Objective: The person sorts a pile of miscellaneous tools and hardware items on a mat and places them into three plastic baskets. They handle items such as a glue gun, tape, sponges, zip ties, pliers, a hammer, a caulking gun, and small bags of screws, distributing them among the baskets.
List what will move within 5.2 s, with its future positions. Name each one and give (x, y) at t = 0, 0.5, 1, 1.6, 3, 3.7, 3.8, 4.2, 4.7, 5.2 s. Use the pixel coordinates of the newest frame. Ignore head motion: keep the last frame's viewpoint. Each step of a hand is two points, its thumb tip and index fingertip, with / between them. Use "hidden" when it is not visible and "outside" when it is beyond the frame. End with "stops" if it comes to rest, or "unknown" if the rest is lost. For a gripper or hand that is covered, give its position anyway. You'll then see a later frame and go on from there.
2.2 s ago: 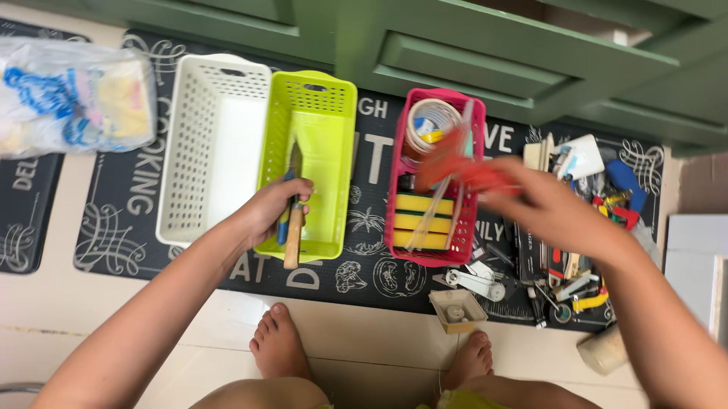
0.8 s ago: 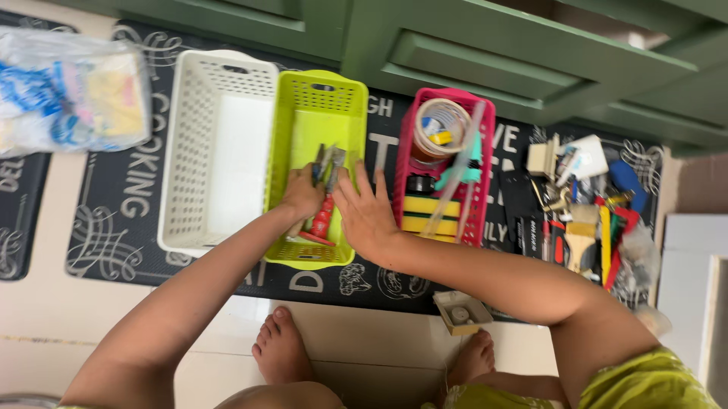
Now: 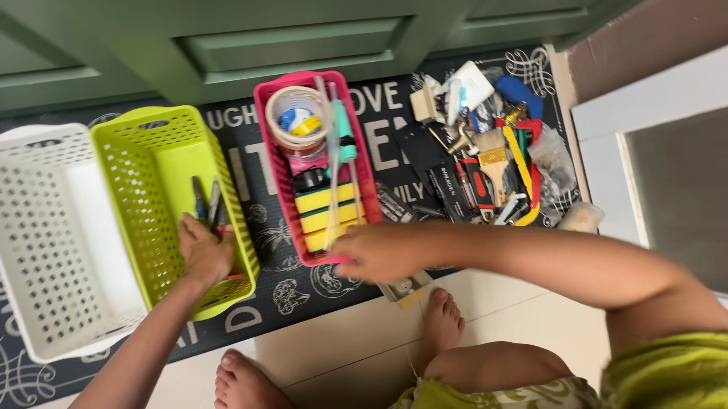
blue pliers and wooden-handled tool: (206, 210) (205, 213) (229, 209) (231, 221) stops
red and yellow hacksaw with blue handle: (524, 142) (524, 142) (523, 132) (525, 142) (525, 180) (413, 176) stops
clear-handled screwdriver: hidden (470, 178) (470, 178) (470, 178) (470, 178) (470, 178) (470, 178) (470, 178) (458, 173) (493, 207)
lime green plastic basket: (174, 210) (191, 211) (224, 199) (219, 203) stops
left hand: (231, 226)/(181, 215) (258, 221)/(240, 221) (288, 227)/(273, 224) (296, 232)/(273, 208) (279, 210)/(272, 194) (312, 206)/(315, 191) (316, 205)/(319, 191) (323, 208)/(324, 194) (340, 204)/(345, 192) (442, 216)/(445, 216)
right hand: (345, 275)/(340, 261) (470, 179)/(481, 186) (536, 161)/(535, 156) (528, 150)/(549, 139) (519, 212)/(529, 207) (419, 212)/(430, 203) (418, 211)/(426, 202) (446, 202)/(444, 198) (464, 192)/(469, 179) (485, 196)/(499, 219)

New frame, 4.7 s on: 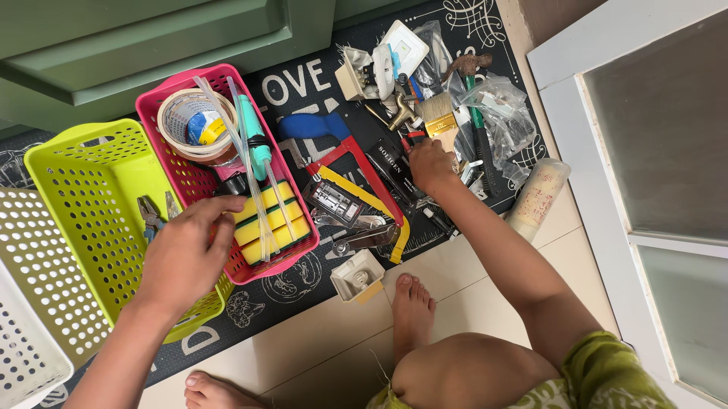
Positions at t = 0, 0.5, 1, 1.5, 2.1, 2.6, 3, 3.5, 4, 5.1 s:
clear-handled screwdriver: (408, 149) (443, 183) (368, 179) (353, 195) (348, 200) (395, 216) (323, 235) (152, 278) (94, 316) (120, 287)
adjustable wrench with red and black handle: (416, 137) (416, 137) (416, 137) (422, 140) (452, 137) (448, 197) (347, 247) (164, 296) (80, 335) (74, 251)
black tape roll: hidden hidden hidden hidden hidden hidden hidden (481, 215) (188, 137) (211, 123)
left hand: (229, 218)/(238, 203) (372, 207)/(380, 204) (378, 168)/(380, 176) (354, 165)/(365, 172) (348, 168)/(359, 176) (425, 181)/(399, 186) (345, 198)/(341, 218) (151, 240)/(162, 262) (85, 274)/(103, 299) (104, 209)/(126, 223)
right hand: (418, 168)/(423, 153) (432, 172)/(451, 195) (424, 140)/(431, 139) (410, 164)/(428, 139) (448, 155)/(468, 148) (440, 220)/(442, 198) (447, 224)/(468, 194) (466, 230)/(499, 226) (184, 175)/(148, 115) (103, 281)/(90, 249)

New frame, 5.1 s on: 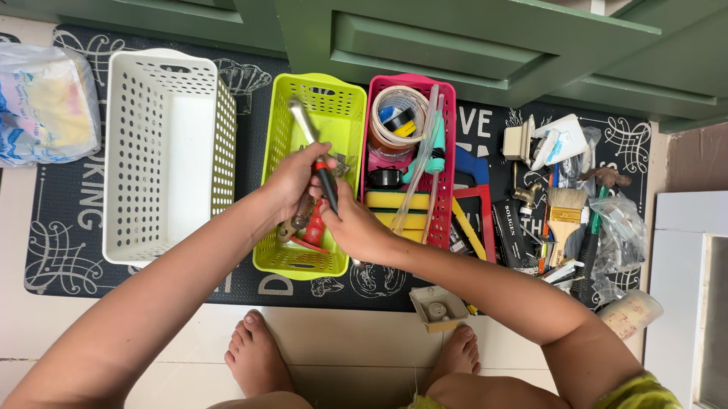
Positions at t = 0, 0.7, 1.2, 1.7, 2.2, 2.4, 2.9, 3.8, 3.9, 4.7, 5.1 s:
clear-handled screwdriver: (303, 208) (303, 208) (284, 205) stops
adjustable wrench with red and black handle: (321, 167) (331, 172) (313, 182) (306, 181) stops
bunch of small metal clippers: hidden hidden hidden (566, 269) (566, 269) (563, 268) (551, 268) (468, 245) (450, 229) (280, 161) (252, 179)
claw hammer with green and black handle: (596, 225) (596, 225) (596, 225) (596, 225) (596, 225) (596, 225) (596, 225) (596, 225) (596, 225) (643, 241) (468, 226)
left hand: (324, 144)/(329, 162) (308, 174)/(306, 173) (305, 187)/(300, 166) (309, 191)/(303, 166) (357, 173)/(359, 143) (442, 172)/(456, 153) (527, 258)/(534, 250) (489, 242)/(482, 239) (467, 230)/(464, 228) (312, 182)/(297, 177) (262, 201)/(243, 184)
right hand: (314, 199)/(314, 170) (324, 198)/(327, 188) (294, 230)/(331, 190) (297, 237)/(318, 198) (515, 251)/(506, 246) (572, 264)/(570, 283) (553, 269)/(558, 270) (499, 264)/(495, 242) (548, 240)/(544, 231) (635, 249)/(640, 268) (491, 256)/(489, 274)

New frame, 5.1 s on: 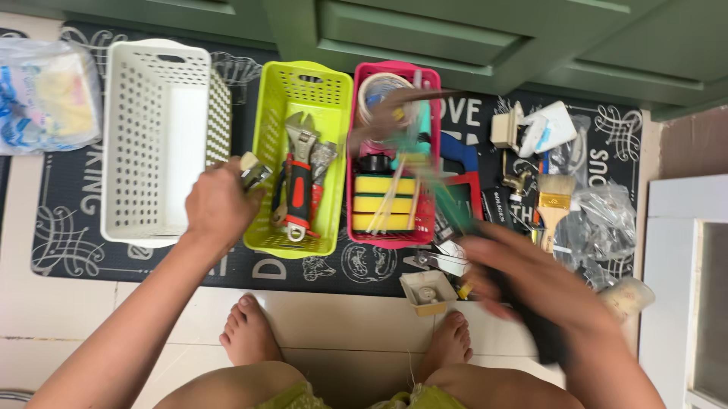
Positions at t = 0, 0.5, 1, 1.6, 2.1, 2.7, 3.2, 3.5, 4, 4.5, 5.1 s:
bunch of small metal clippers: (253, 172) (252, 182) (251, 186) (287, 151) (300, 129) (376, 136) hidden hidden hidden (378, 146) (378, 146)
claw hammer with green and black handle: (461, 222) (320, 166) (325, 167) (316, 174) (318, 158) stops
thin metal tool: hidden hidden hidden hidden hidden hidden hidden hidden hidden (561, 242) (485, 244)
left hand: (262, 192)/(244, 176) (251, 204)/(245, 187) (252, 204)/(244, 186) (287, 168)/(291, 175) (309, 153)/(290, 131) (376, 156)/(365, 146) (381, 169)/(375, 165) (379, 157)/(371, 149) (445, 177)/(440, 153) (514, 237)/(506, 224) (494, 217)/(495, 229)
right hand: (482, 251)/(480, 269) (305, 168)/(306, 181) (311, 168)/(317, 163) (308, 215)/(318, 177) (376, 261)/(368, 240) (425, 270)/(416, 255) (440, 277)/(431, 264) (434, 288)/(424, 273) (539, 253)/(544, 247) (560, 240)/(560, 230) (487, 265)/(494, 246)

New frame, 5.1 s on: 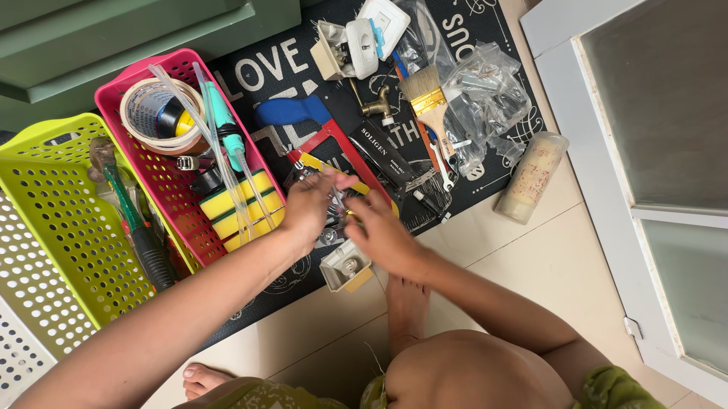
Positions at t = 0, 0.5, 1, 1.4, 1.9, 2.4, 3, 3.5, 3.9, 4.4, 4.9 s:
roll of plastic wrap: (531, 176) (531, 176) (531, 176) (531, 176) (531, 176) (531, 176) (531, 176) (535, 182) (538, 185) (238, 195) (102, 221)
thin metal tool: (339, 202) (302, 166) (293, 157) (292, 156) (298, 156) hidden hidden hidden hidden hidden hidden
large metal nail clipper: (356, 227) (356, 227) (338, 230) (350, 203) (322, 198) (317, 205) (316, 208) (340, 208) stops
left hand: (330, 170)/(344, 179) (309, 167)/(324, 179) (298, 158)/(314, 166) (303, 164)/(307, 157) (315, 165)/(316, 161) (319, 163)/(311, 164) (326, 160)/(296, 167) (334, 167)/(292, 154) (324, 194)/(314, 172) (141, 269)/(168, 239) outside
right hand: (351, 221)/(347, 199) (413, 154)/(406, 135) (354, 238)/(345, 210) (354, 207)/(353, 192) (327, 210)/(330, 181) (339, 204)/(327, 184) (333, 210)/(324, 189) (478, 149)/(521, 134) (512, 179)/(577, 174) (186, 246)/(202, 164) (26, 261)/(73, 190)

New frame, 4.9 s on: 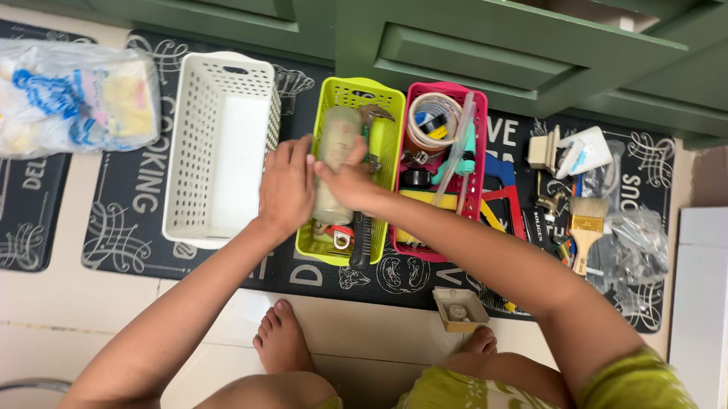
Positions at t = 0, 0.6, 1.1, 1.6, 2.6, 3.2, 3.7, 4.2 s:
red and yellow hacksaw with blue handle: (503, 202) (503, 202) (493, 205) (486, 207) (474, 212) (399, 194) (390, 193) (367, 194)
claw hammer with green and black handle: (365, 170) (365, 170) (365, 170) (365, 170) (350, 173) (353, 174) (348, 173) (346, 178)
roll of plastic wrap: (338, 165) (332, 153) (324, 156) stops
left hand: (313, 160)/(313, 141) (339, 164)/(332, 132) (466, 186)/(475, 167) (496, 199)/(503, 185) (374, 193)/(380, 184) (364, 219)/(340, 186) (353, 219)/(338, 196) (351, 218)/(333, 197)
right hand: (317, 166)/(360, 139) (351, 183)/(348, 153) (505, 236)/(527, 221) (487, 238)/(526, 223) (480, 240)/(466, 242) (386, 214)/(376, 206) (373, 204)/(379, 187) (351, 218)/(360, 215)

